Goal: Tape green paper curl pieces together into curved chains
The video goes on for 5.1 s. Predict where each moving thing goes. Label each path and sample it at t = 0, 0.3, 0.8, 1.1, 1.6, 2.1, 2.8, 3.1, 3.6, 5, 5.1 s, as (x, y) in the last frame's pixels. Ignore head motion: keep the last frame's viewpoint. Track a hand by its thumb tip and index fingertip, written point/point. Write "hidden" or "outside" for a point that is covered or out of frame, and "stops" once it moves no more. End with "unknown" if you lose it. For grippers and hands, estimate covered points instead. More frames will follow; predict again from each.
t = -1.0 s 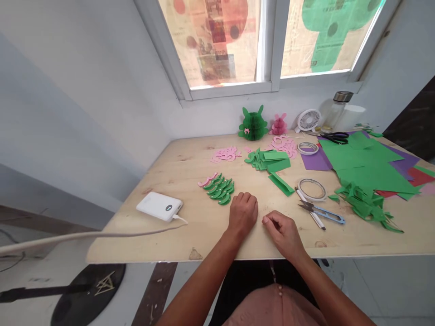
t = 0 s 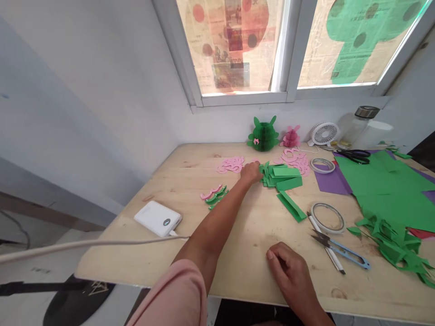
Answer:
green wavy paper curl: (263, 169) (259, 170) (255, 190) stops
green wavy paper curl: hidden hidden (261, 171) (261, 171) (259, 173) (258, 173) (271, 205) (269, 228) (270, 237) (274, 241) (274, 241)
bunch of green and pink paper curls: (214, 197) (214, 197) (214, 197) (214, 197) (214, 197) (214, 197) (214, 197) (214, 197) (214, 197) (214, 197) (221, 204)
left hand: (259, 175)/(259, 166) (252, 172)/(254, 170) (252, 184)/(254, 182) (254, 170)/(254, 168) (259, 166)/(255, 163) (258, 166)/(255, 166) (265, 198)/(264, 192) (263, 223)/(263, 212) (268, 239)/(269, 228) (218, 218)/(222, 218) (220, 219)/(222, 213)
right hand: (270, 254)/(270, 267) (270, 254)/(269, 267) (268, 257)/(269, 270) (268, 256)/(268, 268) (269, 255)/(268, 267) (270, 255)/(269, 267) (274, 254)/(272, 260) (281, 249)/(285, 233) (276, 252)/(275, 242) (276, 250)/(272, 251) (276, 250)/(272, 252)

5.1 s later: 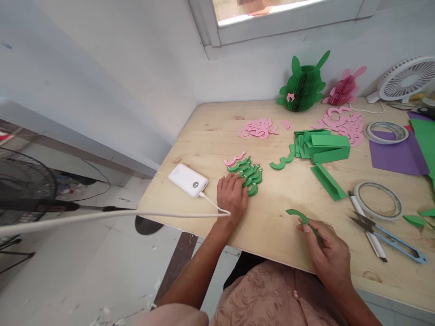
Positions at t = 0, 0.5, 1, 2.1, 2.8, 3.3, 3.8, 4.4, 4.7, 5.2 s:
green wavy paper curl: (283, 160) (283, 160) (283, 160) (283, 160) (283, 160) (283, 160) (278, 169) (287, 213) (287, 213) (278, 219)
green wavy paper curl: (304, 219) (303, 219) (302, 219) (307, 212) (302, 208) stops
bunch of green and pink paper curls: (246, 173) (243, 167) (230, 155) stops
left hand: (245, 189)/(247, 182) (254, 183)/(250, 164) (245, 163)/(236, 152) (298, 212)/(296, 201) (295, 191)/(305, 191) (275, 176)/(280, 169) (269, 175)/(269, 178) (286, 228)/(289, 210) (284, 229)/(285, 219) (260, 220)/(265, 220)
right hand: (306, 229)/(299, 227) (304, 230)/(298, 228) (304, 230)/(297, 226) (306, 218)/(299, 220) (316, 239)/(309, 222) (307, 238)/(299, 223) stops

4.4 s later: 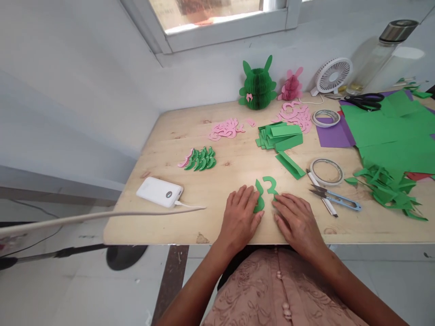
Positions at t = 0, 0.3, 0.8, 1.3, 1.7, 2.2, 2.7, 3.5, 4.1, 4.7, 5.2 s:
green wavy paper curl: (260, 198) (259, 199) (251, 206) (261, 216) (269, 209) (264, 211) (262, 208) (260, 203) (240, 187) stops
left hand: (260, 212)/(261, 195) (259, 213)/(259, 204) (235, 211)/(240, 210) (253, 212)/(253, 215) (254, 206)/(255, 202) (253, 206)/(254, 203) (249, 208)/(249, 204) (244, 201)/(245, 202) (229, 193)/(226, 187) stops
right hand: (278, 215)/(271, 205) (278, 215)/(271, 205) (279, 214)/(272, 204) (277, 222)/(271, 214) (279, 214)/(275, 211) (273, 219)/(271, 211) (273, 211)/(272, 203) (277, 206)/(274, 198) (276, 219)/(273, 203) stops

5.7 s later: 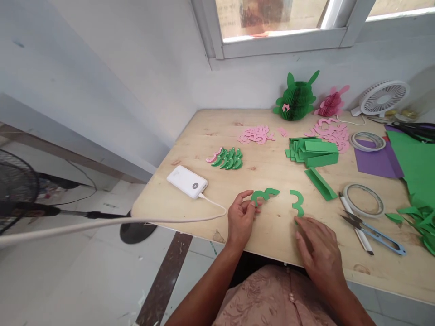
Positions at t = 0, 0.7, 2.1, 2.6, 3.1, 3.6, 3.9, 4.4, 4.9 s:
green wavy paper curl: (264, 195) (265, 195) (273, 201) (275, 206) (275, 209) (275, 203) stops
left hand: (257, 201)/(253, 193) (257, 201)/(254, 193) (265, 209)/(265, 198) (263, 218)/(269, 208) (265, 223)/(269, 215) (271, 222)/(271, 217) (269, 220)/(271, 218) (269, 221)/(270, 219) (264, 218)/(268, 221)

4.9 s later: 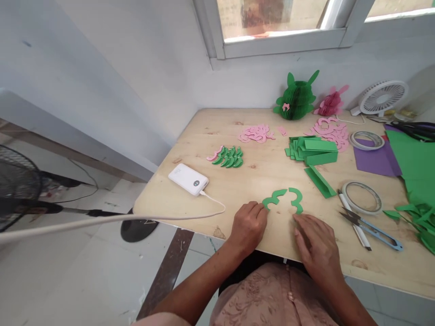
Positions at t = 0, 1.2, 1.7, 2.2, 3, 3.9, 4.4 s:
right hand: (298, 232)/(293, 218) (297, 232)/(293, 217) (297, 233)/(294, 218) (298, 234)/(297, 216) (292, 229)/(292, 212) (291, 238)/(290, 220) (293, 236)/(290, 222)

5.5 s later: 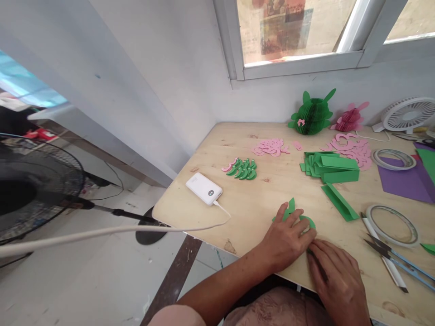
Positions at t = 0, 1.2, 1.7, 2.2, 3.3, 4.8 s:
green wavy paper curl: (310, 227) (310, 234) (309, 239) (309, 241) (311, 241) (301, 224)
left hand: (309, 239)/(312, 234) (302, 234)/(306, 231) (307, 240)/(310, 235) (305, 237)/(304, 237) (308, 240)/(307, 237) (280, 236)/(288, 228)
right hand: (313, 260)/(308, 248) (318, 260)/(313, 247) (314, 266)/(308, 251) (315, 259)/(309, 247) (326, 259)/(312, 242) (311, 219)/(310, 212)

